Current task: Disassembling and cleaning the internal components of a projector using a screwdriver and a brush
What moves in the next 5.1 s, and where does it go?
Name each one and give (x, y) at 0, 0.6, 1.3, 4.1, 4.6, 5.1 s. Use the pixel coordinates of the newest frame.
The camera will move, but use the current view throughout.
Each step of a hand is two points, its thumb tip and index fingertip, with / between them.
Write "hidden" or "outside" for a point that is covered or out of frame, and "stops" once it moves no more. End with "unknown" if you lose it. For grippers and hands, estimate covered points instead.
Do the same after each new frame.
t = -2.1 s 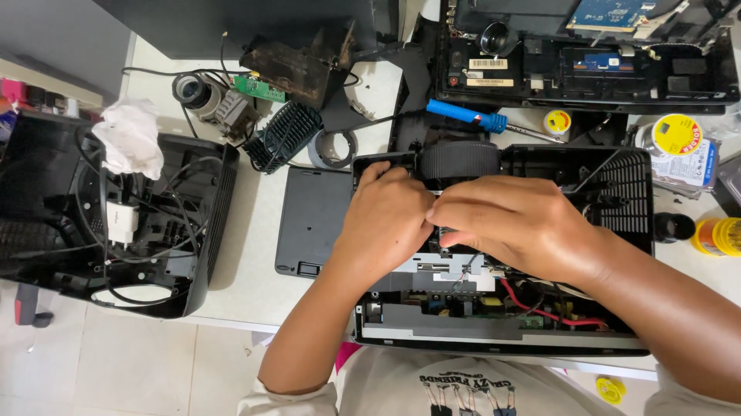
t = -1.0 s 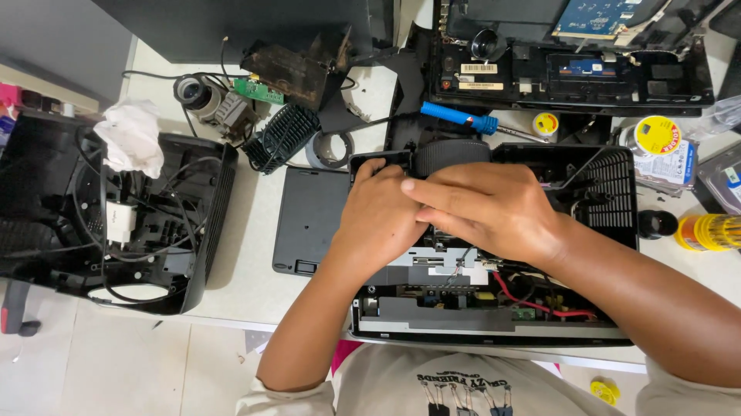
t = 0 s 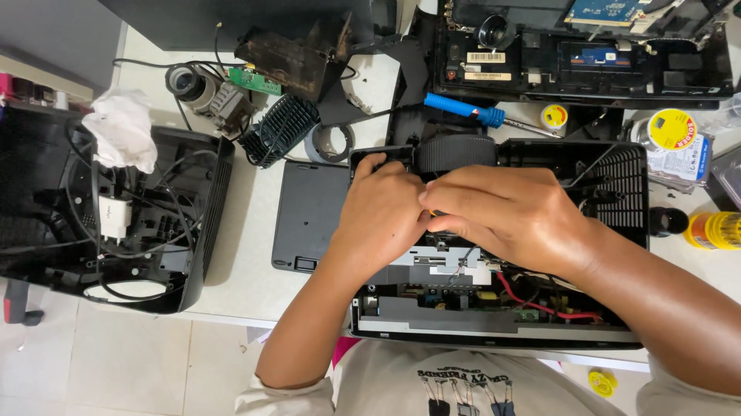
open black projector chassis: (498, 244) (498, 244) (498, 244) (498, 244) (498, 244) (484, 275)
orange and black screwdriver: (434, 213) (449, 216) (447, 214) (589, 184) (698, 186) (655, 231)
left hand: (423, 205)/(415, 213) (420, 205)/(416, 214) (416, 205)/(411, 220) outside/(442, 402) (489, 265)/(496, 250) (449, 270)/(460, 245)
right hand: (435, 229)/(427, 201) (457, 227)/(437, 208) (434, 246)/(444, 205) (635, 162)/(634, 139) outside (740, 238)/(710, 213)

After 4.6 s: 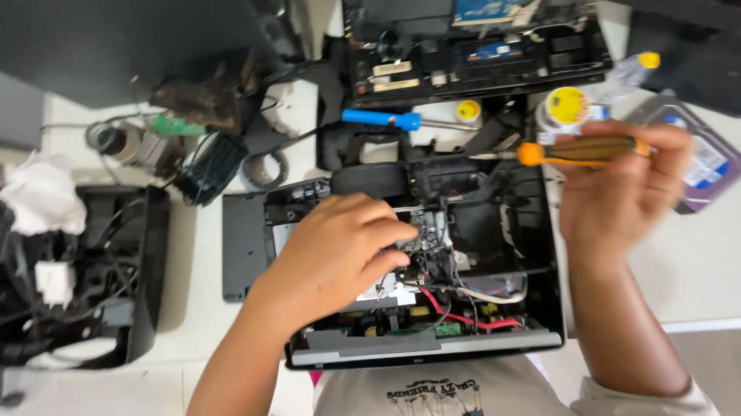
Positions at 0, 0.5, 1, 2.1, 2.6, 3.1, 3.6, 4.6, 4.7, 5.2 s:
open black projector chassis: (415, 261) (413, 270) (416, 263) (410, 237) (400, 209) stops
orange and black screwdriver: (567, 151) (558, 199) (557, 197) (548, 149) (517, 123) (497, 201) (489, 192) (496, 184) (496, 183) (504, 178)
thin black cable with red connector: hidden hidden hidden hidden hidden hidden (367, 242) (338, 211) (316, 199) (343, 195)
left hand: (403, 258)/(411, 243) (368, 271)/(375, 245) (321, 251)/(325, 248) (257, 239)/(249, 185) (258, 196)/(246, 151) (412, 289)/(391, 271) (375, 263)/(362, 264) (327, 214)/(326, 224) (309, 202)/(308, 210) (338, 196)/(336, 201)
right hand: (634, 158)/(638, 141) (619, 191)/(599, 173) (607, 177)/(583, 166) (599, 125)/(572, 122) (575, 98)/(560, 95) (551, 200)/(556, 162) (530, 178)/(537, 146) (534, 167)/(538, 136) (533, 168)/(538, 136) (547, 161)/(548, 131)

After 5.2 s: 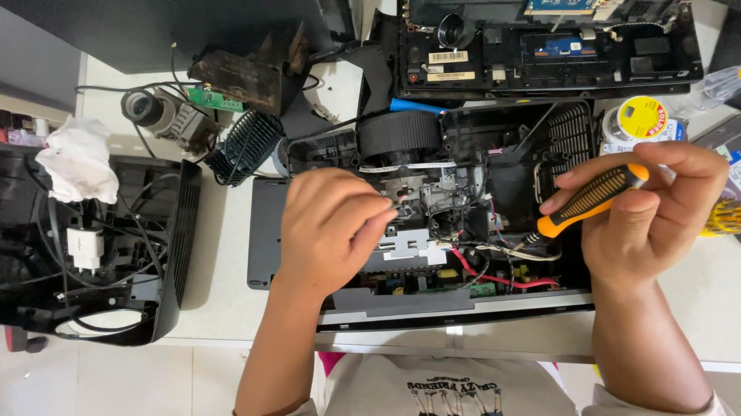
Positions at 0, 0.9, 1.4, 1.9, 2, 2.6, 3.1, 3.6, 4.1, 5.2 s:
orange and black screwdriver: (582, 206) (485, 255) hidden hidden hidden (488, 246) (485, 246) (489, 247) (492, 259) (529, 230)
thin black cable with red connector: (394, 202) (455, 220) (454, 231) (457, 233) (458, 233) (460, 234) (457, 234) (458, 229) (466, 230) (464, 231)
left hand: (388, 203)/(384, 207) (437, 209)/(442, 214) (445, 227)/(453, 230) (568, 235)/(564, 240) (573, 240)/(570, 235) (448, 255)/(450, 232) (449, 260)/(445, 233) (448, 256)/(448, 229) (446, 253)/(449, 230) (448, 257)/(447, 237)
right hand: (647, 197)/(645, 158) (484, 257)/(467, 219) (543, 209)/(552, 185) (481, 253)/(487, 262) (482, 241)/(484, 245) (477, 238)/(465, 229) (479, 235)/(472, 233) (470, 234)/(464, 225) (475, 225)/(501, 237) (481, 221)/(520, 235)

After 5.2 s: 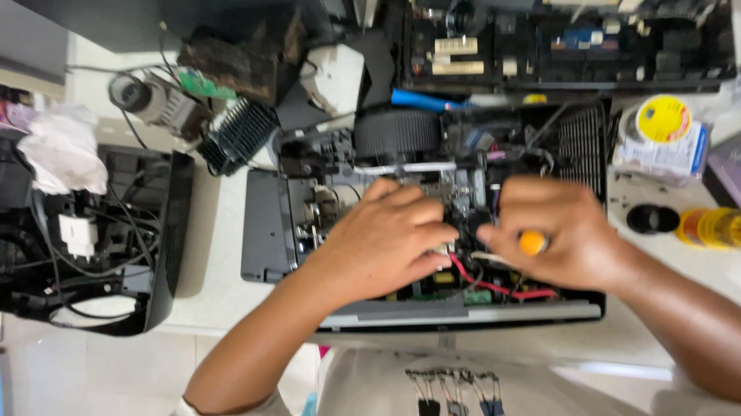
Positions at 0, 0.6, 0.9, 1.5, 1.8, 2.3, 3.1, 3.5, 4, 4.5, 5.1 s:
orange and black screwdriver: (531, 242) (563, 289) (552, 270) (634, 323) (574, 295) (576, 309) (578, 312) (583, 315) (559, 290) (620, 320) (588, 296)
thin black cable with red connector: (463, 237) (485, 285) (456, 272) (470, 255) (460, 254) (456, 257) (460, 257) (463, 264) (459, 312) (358, 279) (336, 228)
left hand: (445, 261)/(445, 240) (480, 301)/(496, 300) (462, 280)/(467, 281) (461, 250)/(468, 256) (455, 250)/(461, 250) (448, 265)/(452, 259) (458, 263)/(451, 257) (457, 271)/(464, 258) (470, 309)/(478, 306) (380, 288)/(384, 278) (327, 226)/(351, 213)
right hand: (482, 229)/(521, 246) (497, 301)/(498, 276) (548, 309)/(515, 219) outside/(645, 306) (565, 337)/(581, 288) (599, 368)/(590, 303) (596, 375)/(595, 310) (612, 384)/(607, 314) (521, 300)/(550, 293) (529, 282)/(525, 239) (509, 268)/(510, 255)

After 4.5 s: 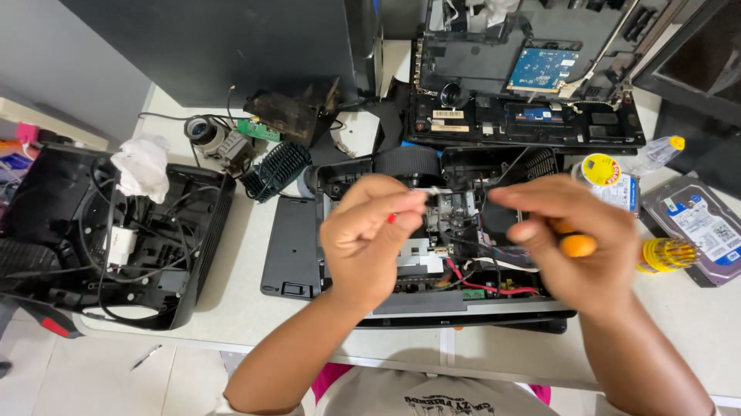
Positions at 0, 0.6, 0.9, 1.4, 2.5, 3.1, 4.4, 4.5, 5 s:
open black projector chassis: (445, 236) (445, 236) (445, 236) (445, 236) (408, 239) (373, 230) (365, 255) (374, 251) (477, 247)
orange and black screwdriver: (570, 244) (552, 247) (586, 235) (585, 235) (586, 230) (586, 230) (586, 230) (586, 230) hidden
orange-handled paintbrush: hidden hidden hidden hidden hidden (458, 322) (514, 226) (533, 224) (660, 235)
thin black cable with red connector: (403, 208) (382, 193) (382, 193) (381, 193) hidden (383, 251) (374, 275) (383, 272) (376, 232)
left hand: (416, 218)/(421, 203) (376, 189)/(392, 183) (360, 186)/(378, 187) (382, 188)/(405, 183) (426, 265)/(416, 253) (383, 243)/(374, 247) (378, 263)/(367, 270) (387, 260)/(376, 267) (492, 266)/(473, 263)
right hand: (511, 225)/(506, 202) (497, 233)/(498, 224) (541, 240)/(556, 221) (581, 227)/(579, 187) (623, 245)/(536, 199) (513, 264)/(501, 254) (501, 251)/(493, 230) (512, 248)/(503, 226) (617, 260)/(610, 239)

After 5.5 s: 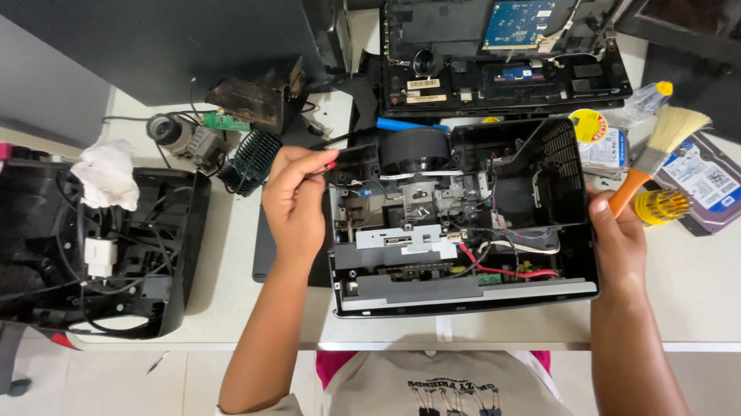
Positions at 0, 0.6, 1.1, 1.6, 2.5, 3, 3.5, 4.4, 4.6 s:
open black projector chassis: (459, 218) (446, 196) (441, 150) (447, 141) stops
orange-handled paintbrush: (644, 168) (653, 143) (649, 109) (592, 60) (504, 86) (478, 144) (500, 135) (496, 141) (504, 127)
thin black cable with red connector: (330, 168) (300, 151) (291, 104) (365, 111) (408, 146) (420, 148) (401, 127) (405, 133) (407, 132)
left hand: (320, 177)/(339, 155) (301, 155)/(307, 133) (296, 108)/(305, 88) (344, 114)/(370, 103) (398, 152)/(409, 134) (408, 152)/(415, 155) (390, 139)/(405, 139) (392, 139)/(400, 154) (393, 140)/(400, 154)
right hand: (599, 202)/(595, 208) (584, 167)/(598, 184) (584, 138)/(593, 151) (574, 87)/(578, 81) (549, 107)/(544, 85) (503, 165)/(497, 158) (526, 178)/(541, 165) (501, 164)/(497, 139) (537, 156)/(532, 132)

